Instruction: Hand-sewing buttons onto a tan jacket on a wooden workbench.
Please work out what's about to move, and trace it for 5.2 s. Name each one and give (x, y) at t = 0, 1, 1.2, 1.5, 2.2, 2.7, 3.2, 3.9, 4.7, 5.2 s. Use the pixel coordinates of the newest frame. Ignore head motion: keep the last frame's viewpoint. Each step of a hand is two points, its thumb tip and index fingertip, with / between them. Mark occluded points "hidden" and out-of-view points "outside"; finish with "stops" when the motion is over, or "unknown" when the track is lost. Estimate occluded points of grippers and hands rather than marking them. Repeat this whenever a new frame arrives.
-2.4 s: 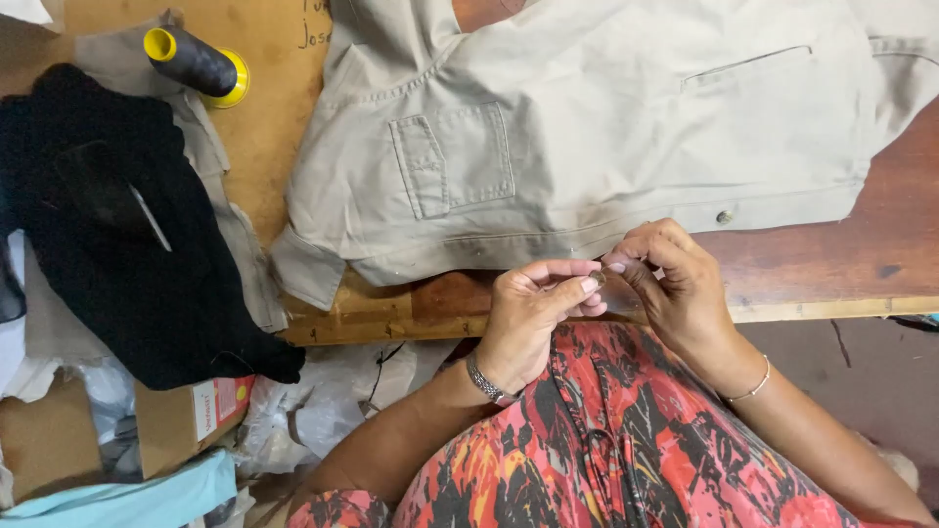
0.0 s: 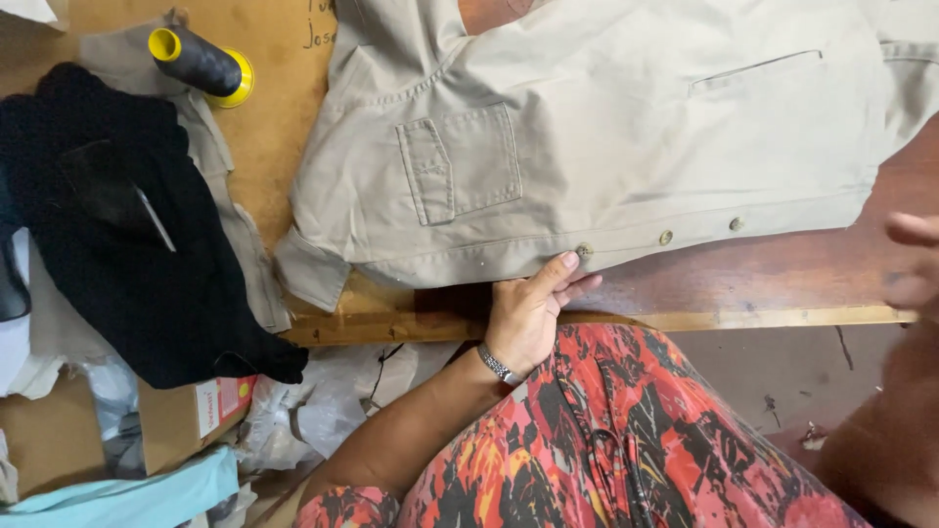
tan jacket: (605, 129) (605, 129) (606, 128) (604, 129) (603, 131) (607, 130) (606, 128) (605, 128) (619, 111) (614, 115)
sewing needle with thread: hidden (591, 256) (590, 256) (589, 256) (631, 240) (594, 266) (588, 256) hidden hidden hidden
olive four-hole button: (584, 252) (586, 258) (585, 258) (584, 256) (579, 256) (576, 252) (576, 250) (588, 247) (605, 243) (596, 247)
left hand: (573, 258)/(574, 249) (581, 262)/(578, 255) (584, 261)/(583, 256) (584, 261)/(584, 255) (574, 262)/(563, 246) (570, 260)/(556, 237) (575, 256)/(561, 237) (566, 250)/(553, 226) (597, 245)/(597, 240) (592, 254)/(584, 245)
right hand: (927, 312)/(850, 281) (592, 262)/(595, 248) (594, 264)/(598, 249) (589, 261)/(592, 249) (641, 256)/(634, 239) (622, 274)/(608, 272) (615, 267)/(600, 261) (582, 264)/(583, 264) (601, 250)/(591, 253) (667, 270)/(661, 265)

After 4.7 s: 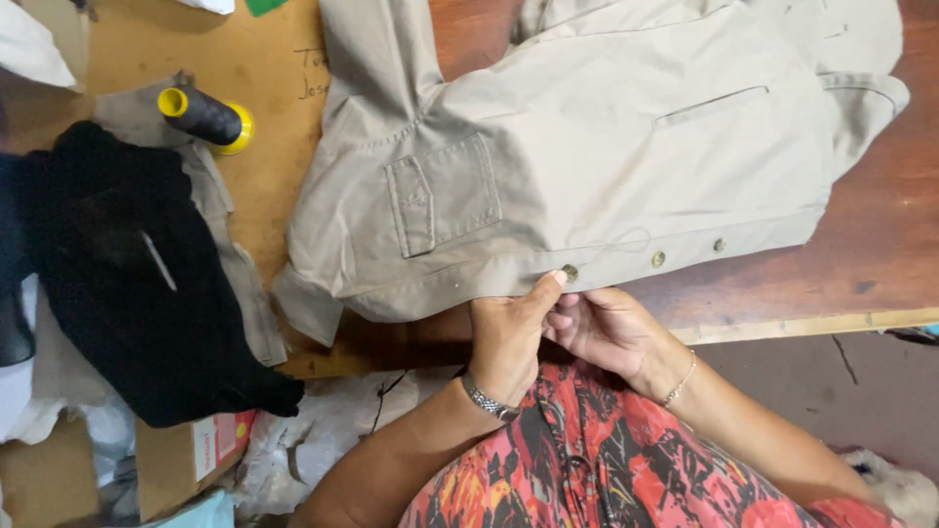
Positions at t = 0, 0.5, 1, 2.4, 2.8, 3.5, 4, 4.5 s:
tan jacket: (572, 154) (571, 156) (582, 160) (589, 167) stops
olive four-hole button: (569, 273) (564, 277) (590, 288) (590, 289) (587, 289) (587, 289) (582, 289) (579, 286)
left hand: (562, 275)/(562, 271) (560, 283)/(553, 275) (583, 292)/(582, 292) (583, 290)/(577, 282) (580, 293)/(574, 284) (579, 295)/(574, 287) (576, 293)/(572, 289) (575, 291)/(570, 281)
right hand: (571, 279)/(562, 283) (636, 295)/(629, 291) (891, 347)/(879, 354) (581, 290)/(588, 272) (579, 290)/(585, 271) (582, 291)/(587, 272) (580, 293)/(586, 276) (606, 305)/(602, 291)

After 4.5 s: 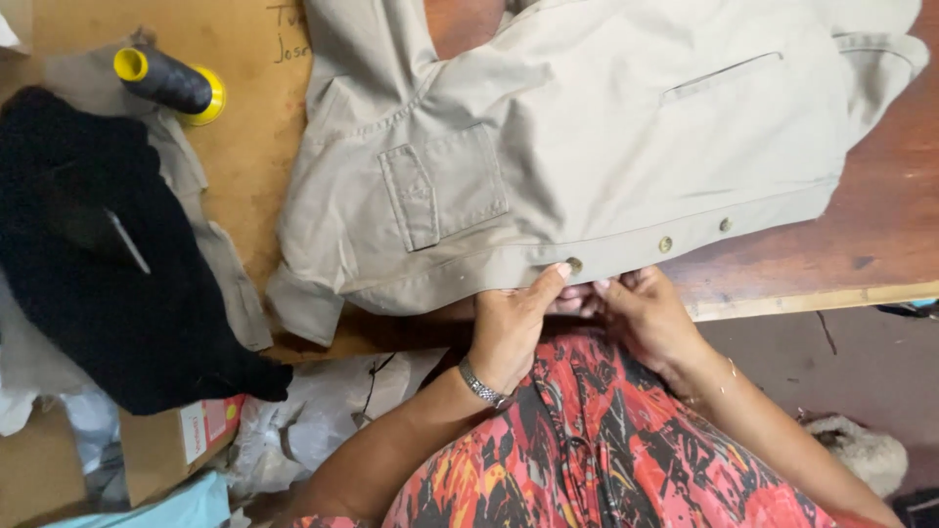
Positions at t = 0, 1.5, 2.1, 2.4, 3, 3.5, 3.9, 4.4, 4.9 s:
tan jacket: (581, 139) (579, 134) (581, 137) (580, 136) (587, 136) (575, 137) (559, 140) (501, 148) (484, 157)
sewing needle with thread: hidden (591, 273) (588, 275) (592, 275) (597, 275) (639, 300) (668, 298) (764, 279) (764, 279)
olive four-hole button: (572, 265) (582, 269) (578, 276) (580, 277) (577, 278) (562, 276) (550, 273) (495, 276) (483, 278)
left hand: (568, 271)/(562, 261) (579, 278)/(576, 272) (576, 282)/(574, 276) (574, 284)/(572, 279) (572, 282)/(572, 281) (555, 281)/(554, 276) (542, 277)/(545, 274) (491, 277)/(494, 282) (479, 277)/(486, 281)
right hand: (599, 285)/(595, 270) (590, 279)/(588, 261) (586, 282)/(588, 262) (588, 291)/(588, 268) (587, 290)/(590, 266) (628, 313)/(623, 299) (659, 310)/(658, 293) (778, 262)/(774, 250) outside

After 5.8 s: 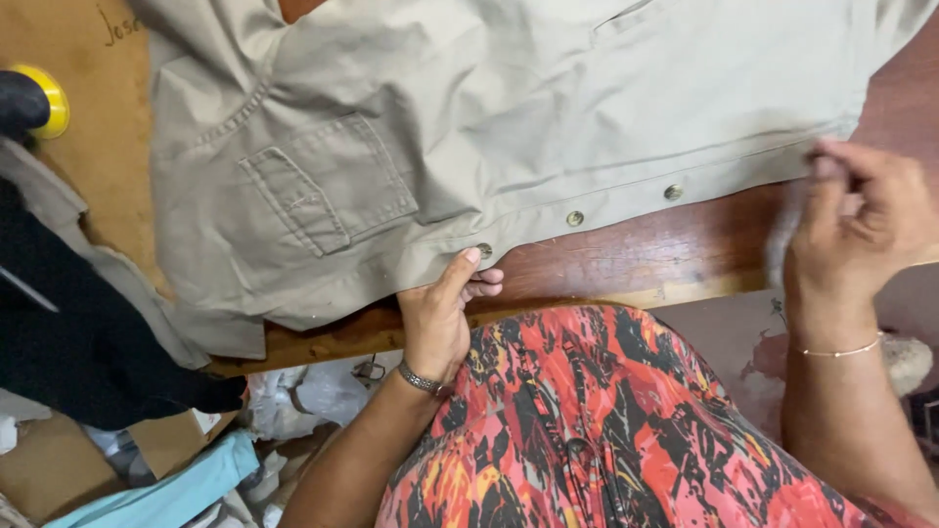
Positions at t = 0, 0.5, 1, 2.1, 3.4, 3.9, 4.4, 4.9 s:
tan jacket: (491, 103) (520, 104) (526, 99) (525, 91) (519, 92) (529, 97) (540, 95) (546, 102)
sewing needle with thread: hidden hidden hidden hidden (727, 267) (869, 260) (805, 260) (568, 277)
olive four-hole button: (483, 251) (524, 260) (531, 269) (528, 260) (520, 265) (538, 264) (555, 264) (565, 275)
small olive button: hidden (537, 263) (544, 271) hidden (917, 104) stops
left hand: (473, 253)/(476, 257) (512, 266)/(522, 272) (524, 276)/(527, 275) (520, 270)/(524, 272) (510, 273)/(511, 274) (529, 272)/(535, 268) (540, 276)/(550, 275) (551, 281)/(565, 282)
right hand: (819, 157)/(811, 149) (552, 266)/(568, 242) (550, 271)/(565, 239) unknown

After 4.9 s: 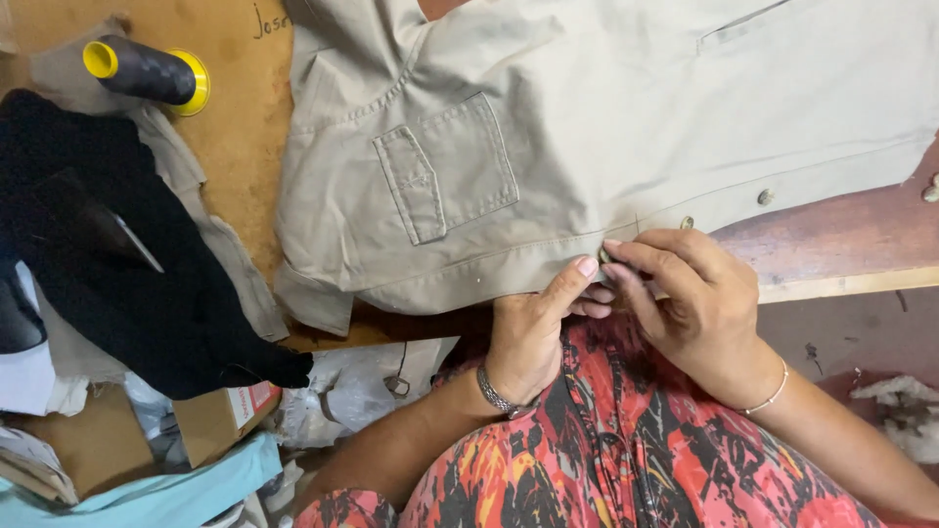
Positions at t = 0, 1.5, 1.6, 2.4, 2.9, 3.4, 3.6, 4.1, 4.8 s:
sewing needle with thread: (606, 258) outside outside (638, 280) (635, 277) (621, 340) (617, 333) (618, 336) (722, 253)
olive four-hole button: (603, 257) (588, 268) (588, 266) (599, 256) (602, 258) (591, 260) (590, 258) (588, 259) (574, 255)
left hand: (589, 265)/(602, 268) (574, 272)/(578, 268) (575, 271)/(579, 267) (585, 269)/(593, 272) (586, 272)/(595, 272) (583, 271)/(581, 271) (582, 272)/(578, 270) (580, 271)/(578, 269) (564, 265)/(565, 266)
right hand: (617, 267)/(617, 245) outside outside (681, 261)/(658, 265) (662, 273)/(656, 267) (640, 328)/(627, 332) (636, 324)/(614, 329) (637, 324)/(616, 327) (707, 265)/(710, 243)

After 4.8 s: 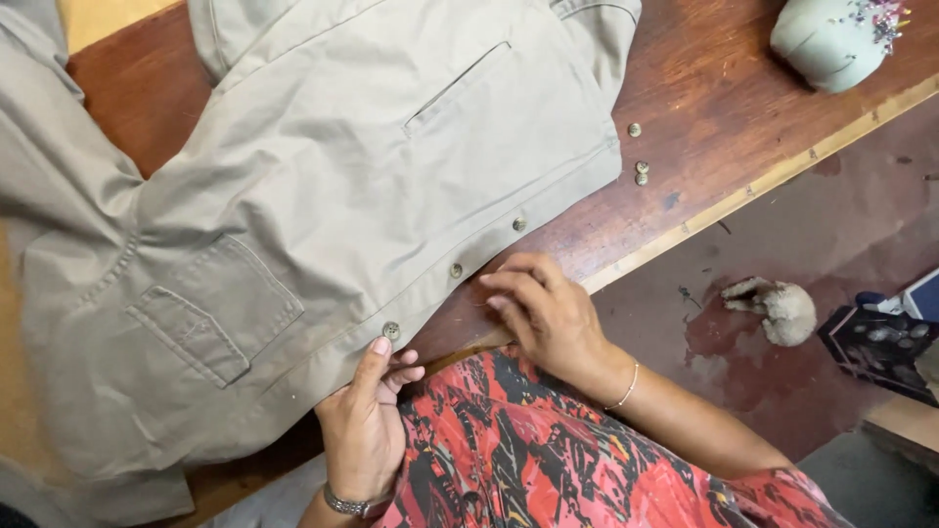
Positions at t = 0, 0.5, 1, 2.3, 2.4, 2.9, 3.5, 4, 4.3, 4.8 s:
tan jacket: (337, 198) (334, 205) (328, 213) (339, 213) (339, 212) (317, 212) stops
sewing needle with thread: (487, 290) (512, 279) hidden hidden hidden hidden hidden hidden hidden hidden
left hand: (384, 345)/(387, 345) (387, 350)/(385, 342) (398, 346)/(395, 344) (387, 334)/(387, 315) (386, 332)/(385, 314) (383, 328)/(383, 315) (391, 391)/(439, 361) outside (463, 365)/(452, 375) (441, 402)/(451, 406)
right hand: (494, 299)/(487, 280) (400, 357)/(398, 330) (439, 337)/(443, 338) (431, 330)/(455, 322) (436, 334)/(447, 318) (425, 314)/(424, 311) (488, 327)/(445, 261) (491, 362)/(458, 266) (491, 374)/(448, 287) (486, 389)/(472, 347)

